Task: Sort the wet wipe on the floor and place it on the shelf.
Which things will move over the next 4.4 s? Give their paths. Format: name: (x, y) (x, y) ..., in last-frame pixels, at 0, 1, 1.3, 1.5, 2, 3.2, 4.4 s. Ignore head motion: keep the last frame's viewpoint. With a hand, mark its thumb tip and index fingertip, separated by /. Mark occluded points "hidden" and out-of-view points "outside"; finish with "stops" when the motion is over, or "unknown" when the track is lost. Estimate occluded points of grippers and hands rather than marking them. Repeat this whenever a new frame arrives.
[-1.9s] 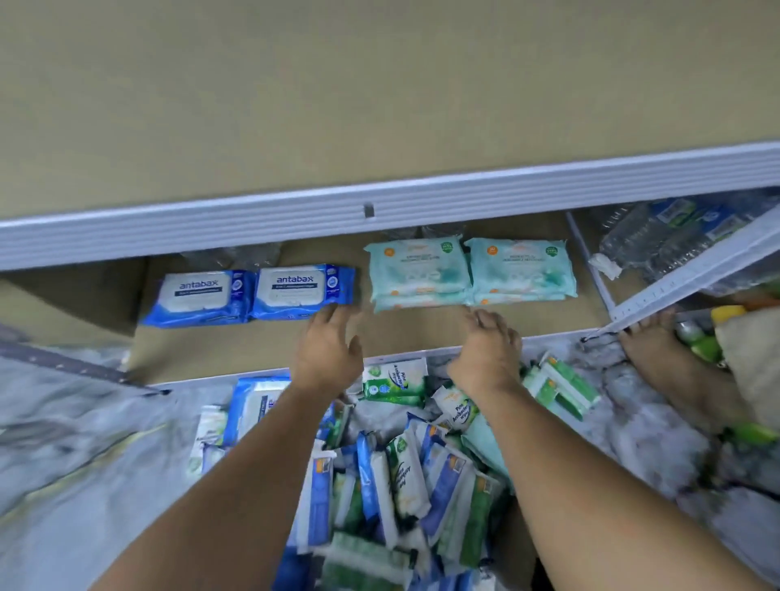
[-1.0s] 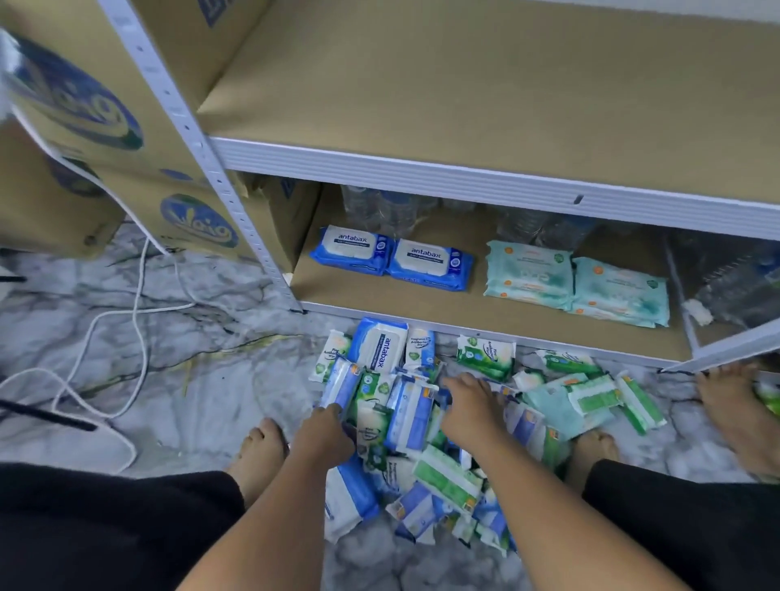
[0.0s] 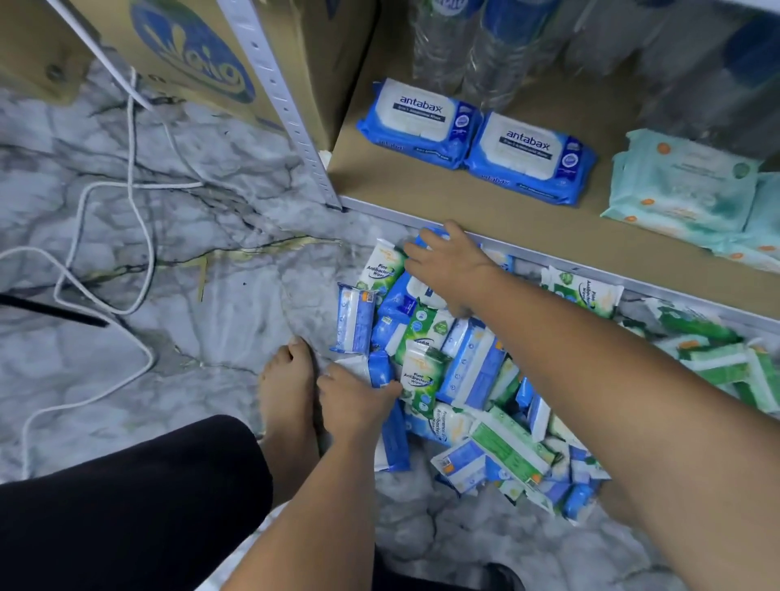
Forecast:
large blue Antabax wipes pack: (379, 414) (472, 309) (449, 350) (438, 349) (435, 359) (420, 296) (427, 110)
large blue Antabax wipes pack: (412, 296) (612, 366) (606, 403) (583, 417) (570, 412) (616, 349) (532, 140)
left hand: (401, 381)/(341, 371) (485, 348)/(447, 299) (425, 400)/(442, 371) (431, 406)/(443, 351) (422, 410)/(426, 321) (420, 342)/(447, 253) (410, 124)/(452, 73)
right hand: (449, 296)/(414, 259) (609, 382)/(626, 381) (596, 431)/(601, 438) (593, 465)/(608, 470) (583, 461)/(591, 365) (580, 395)/(639, 320) (520, 167)/(533, 128)

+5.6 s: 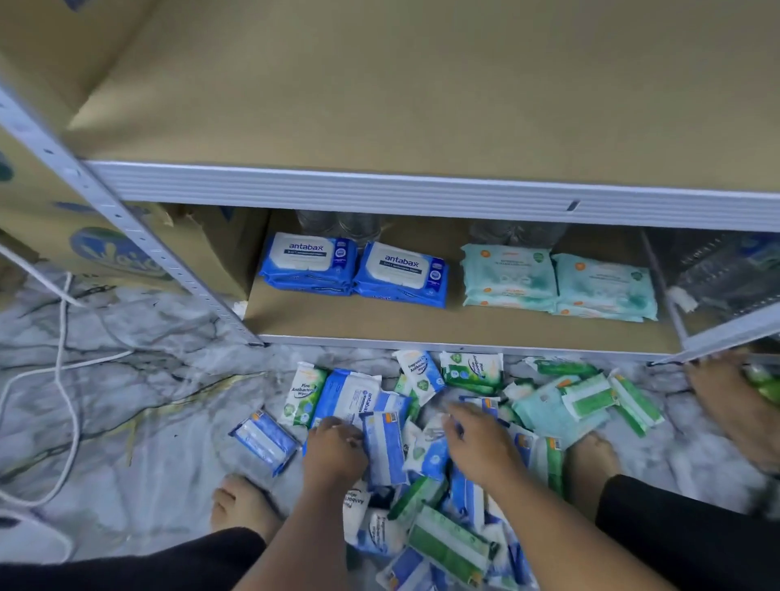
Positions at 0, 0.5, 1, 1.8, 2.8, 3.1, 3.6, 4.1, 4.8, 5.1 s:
large blue Antabax wipes pack: (349, 403) (343, 407) (342, 408) (364, 375) (444, 469) (417, 461) (418, 444) (419, 432) (423, 412) (456, 359)
large mint green wipes pack: (556, 413) (551, 398) (557, 401) (550, 402) (542, 448) (546, 418) (515, 402) (509, 405) (573, 414) (607, 373)
left hand: (352, 444)/(364, 440) (377, 402)/(343, 378) (381, 393)/(342, 379) (405, 392)/(363, 347) (472, 525)/(443, 505) (420, 522)/(439, 458) (404, 470)/(420, 403) (413, 463)/(420, 394) (412, 444)/(421, 359) (443, 396)/(455, 297)
right hand: (445, 419)/(443, 404) (522, 396)/(557, 398) (520, 395)/(558, 391) (574, 380)/(572, 415) (580, 484)/(576, 489) (557, 502)/(553, 484) (535, 435)/(524, 380) (518, 446)/(501, 372) (575, 470)/(569, 368) (608, 433)/(601, 314)

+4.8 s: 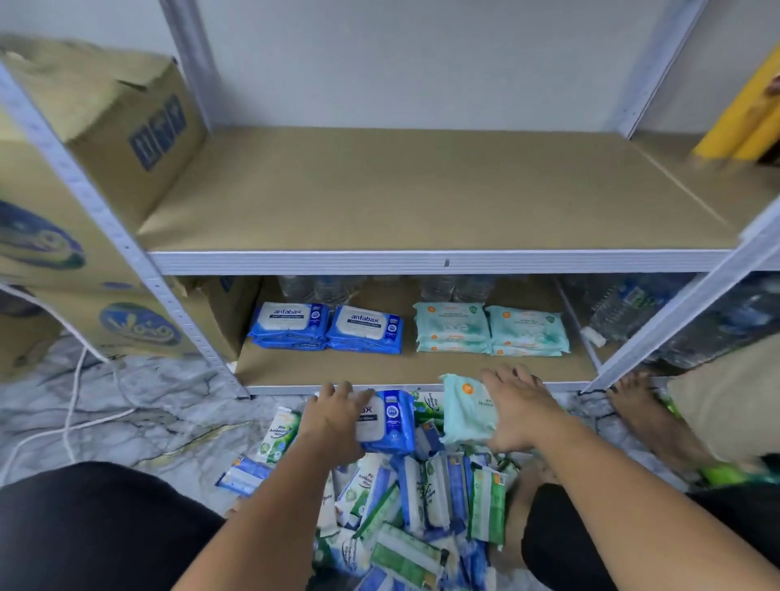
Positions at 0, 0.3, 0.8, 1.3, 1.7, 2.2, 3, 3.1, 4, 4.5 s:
large blue Antabax wipes pack: (372, 420) (386, 369) (376, 339) (371, 322) (370, 323) (368, 318) stops
large mint green wipes pack: (478, 409) (482, 368) (466, 336) (446, 319) (443, 320) (449, 318) stops
left hand: (365, 449)/(371, 383) (381, 400)/(387, 329) (365, 358)/(375, 308) (361, 325)/(365, 303) (366, 348)/(380, 304) (380, 335)/(381, 304) (371, 339)/(380, 301) (368, 340)/(374, 300) (383, 505)/(324, 486) (412, 502)/(352, 483)
right hand: (483, 452)/(478, 379) (489, 411)/(483, 333) (461, 361)/(464, 312) (447, 328)/(442, 298) (443, 342)/(437, 305) (442, 341)/(440, 301) (450, 341)/(439, 299) (448, 344)/(439, 298) (438, 495)/(494, 547) (434, 517)/(489, 555)

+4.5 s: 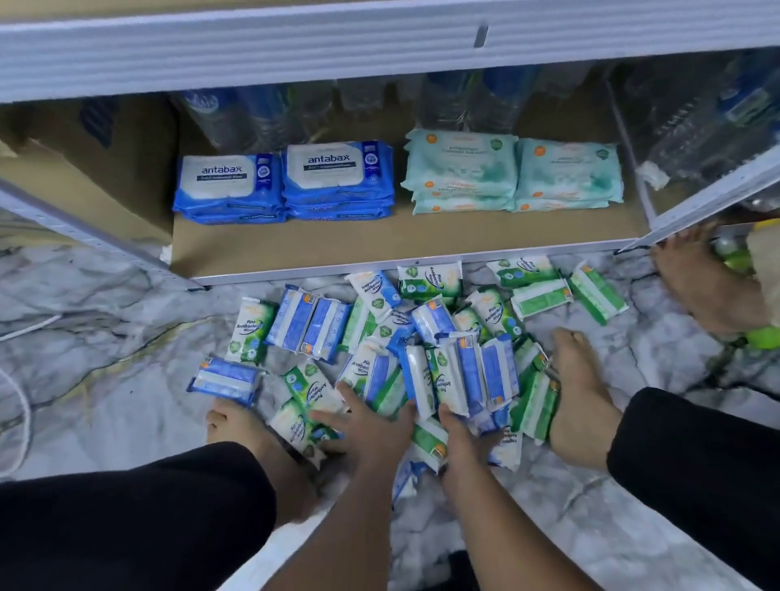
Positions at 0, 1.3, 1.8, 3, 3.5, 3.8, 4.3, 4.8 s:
small blue and white wipes packet: (292, 319) (336, 316) (345, 328) (340, 320) (332, 319) (345, 336) (355, 362) (347, 359)
small blue and white wipes packet: (420, 380) (420, 380) (420, 380) (456, 327) (462, 331) (490, 361) (469, 386) (472, 374)
small blue and white wipes packet: (225, 380) (319, 367) (351, 387) stops
pile of small green and blue wipes packets: (420, 366) (462, 347) (462, 351) stops
left hand: (415, 399)/(343, 382) (372, 336)/(328, 330) (345, 361)/(337, 344) (353, 321)/(335, 330) (333, 334)/(336, 323) (346, 361)/(335, 343) (354, 387)/(357, 360) (341, 372)/(290, 336)
right hand: (439, 403)/(495, 426) (471, 351)/(517, 388) (485, 372)/(539, 382) (458, 345)/(463, 348) (481, 348)/(480, 335) (493, 359)/(491, 359) (479, 378)/(482, 357) (467, 371)/(488, 354)

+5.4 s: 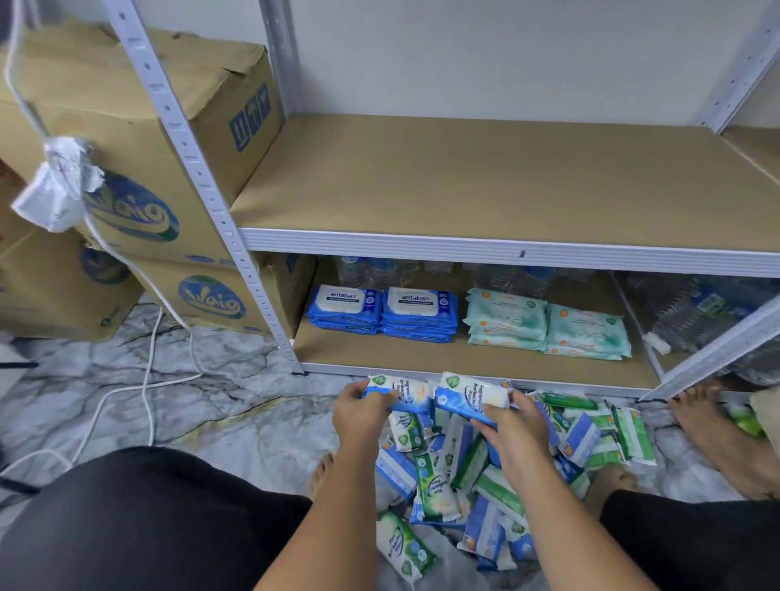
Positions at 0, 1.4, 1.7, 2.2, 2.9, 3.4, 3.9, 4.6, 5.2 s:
small blue and white wipes packet: (399, 394) (341, 342) stops
small blue and white wipes packet: (472, 398) (388, 347) stops
small blue and white wipes packet: (396, 470) (396, 470) (396, 470) (393, 459) (385, 461) (379, 461) (438, 416) (433, 425) (422, 400)
small blue and white wipes packet: hidden hidden hidden (489, 433) (488, 431) (501, 431) (515, 414) (507, 424) (493, 413)
left hand: (397, 395)/(379, 390) (331, 344)/(326, 338) (348, 357)/(319, 339) (404, 480)/(396, 481) unknown
right hand: (483, 409)/(505, 392) (391, 347)/(413, 343) (430, 370)/(443, 361) (496, 456)/(494, 444) (486, 434)/(491, 430) (508, 432)/(509, 440) (534, 418)/(528, 411) (512, 428)/(535, 414) (502, 420)/(521, 418)

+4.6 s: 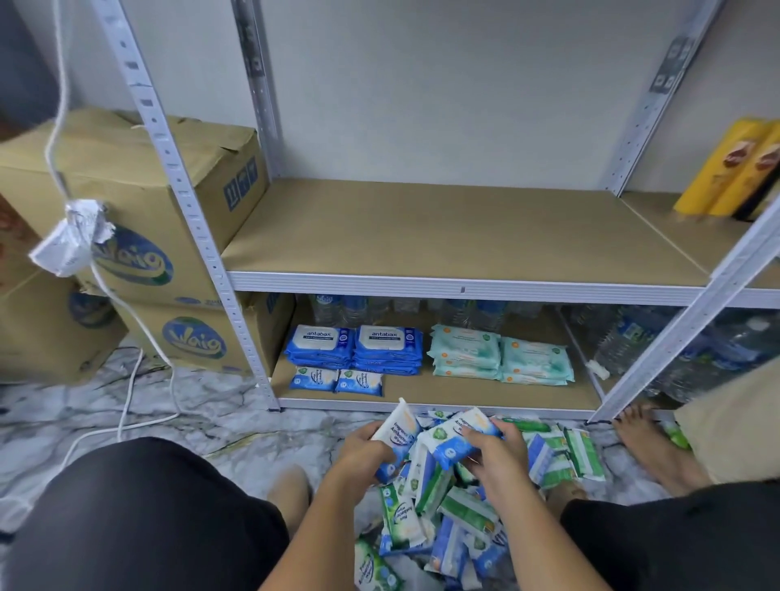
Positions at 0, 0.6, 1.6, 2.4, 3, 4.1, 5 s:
small blue and white wipes packet: (395, 439) (385, 419) (358, 377) stops
small blue and white wipes packet: (459, 436) (449, 428) (410, 384) stops
small blue and white wipes packet: (393, 437) (393, 437) (393, 437) (393, 437) (389, 423) (370, 428) (354, 424)
small blue and white wipes packet: (415, 417) (415, 417) (415, 417) (415, 417) (426, 426) (432, 433) (424, 429)
left hand: (392, 460)/(396, 433) (371, 412)/(353, 396) (346, 370)/(335, 364) (369, 416)/(369, 421) (394, 418)/(380, 422) (368, 410)/(375, 415) (341, 414)/(328, 422)
right hand: (461, 436)/(480, 423) (454, 432)/(472, 431) (415, 381)/(426, 379) (425, 402)/(429, 402) (429, 428)/(440, 425) (428, 429)/(438, 430) (428, 424)/(450, 418)

